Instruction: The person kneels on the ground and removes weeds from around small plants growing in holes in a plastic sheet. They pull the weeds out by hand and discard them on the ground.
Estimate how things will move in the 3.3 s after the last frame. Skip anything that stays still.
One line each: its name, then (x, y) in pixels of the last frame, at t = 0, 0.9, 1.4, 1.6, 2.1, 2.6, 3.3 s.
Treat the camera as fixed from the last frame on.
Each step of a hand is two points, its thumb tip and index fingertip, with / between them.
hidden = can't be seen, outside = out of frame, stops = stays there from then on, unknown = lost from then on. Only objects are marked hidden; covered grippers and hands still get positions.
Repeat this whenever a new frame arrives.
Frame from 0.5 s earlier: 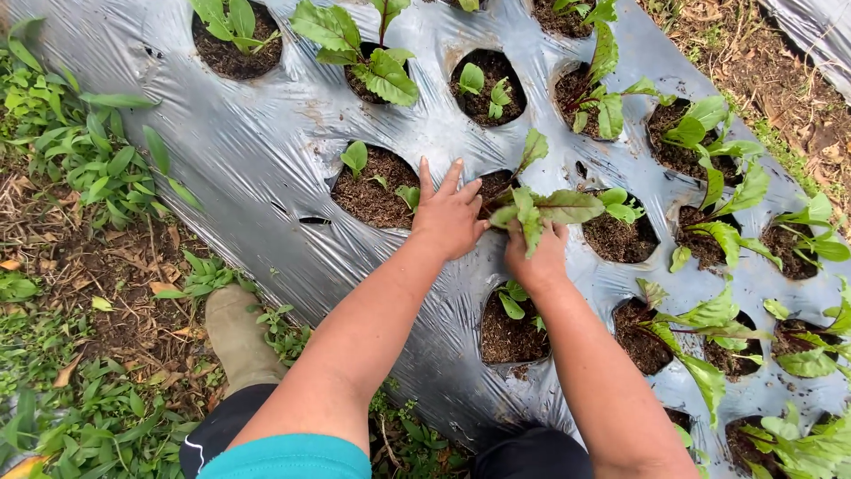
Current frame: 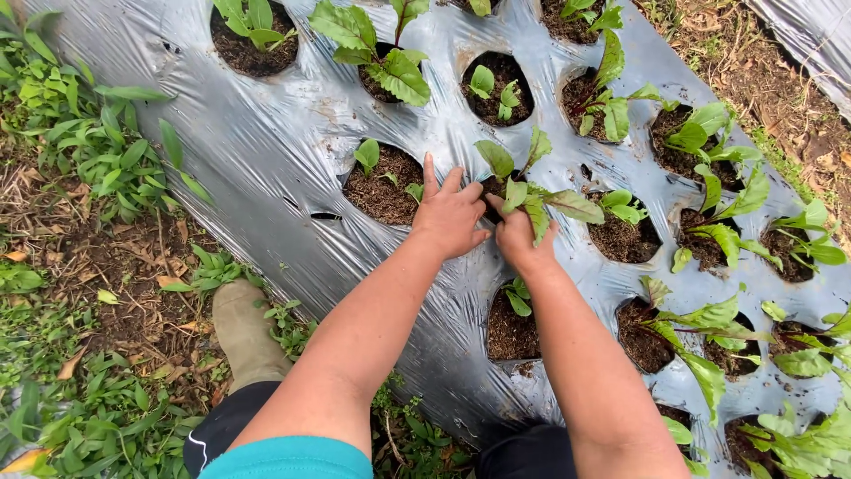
tiny green weed sprig: hidden hidden (471, 227) (430, 305) (469, 306) (469, 306) hidden
left hand: (489, 233)/(477, 210) (484, 202)/(483, 201) (474, 224)/(472, 229) (430, 305)/(437, 285) (510, 240)/(514, 232) (477, 269)/(488, 234) (367, 229)/(374, 190)
right hand: (495, 219)/(491, 192) (492, 205)/(479, 196) (487, 267)/(479, 259) (466, 319)/(454, 298) (555, 229)/(539, 219) (509, 209)/(506, 192) (401, 204)/(401, 165)

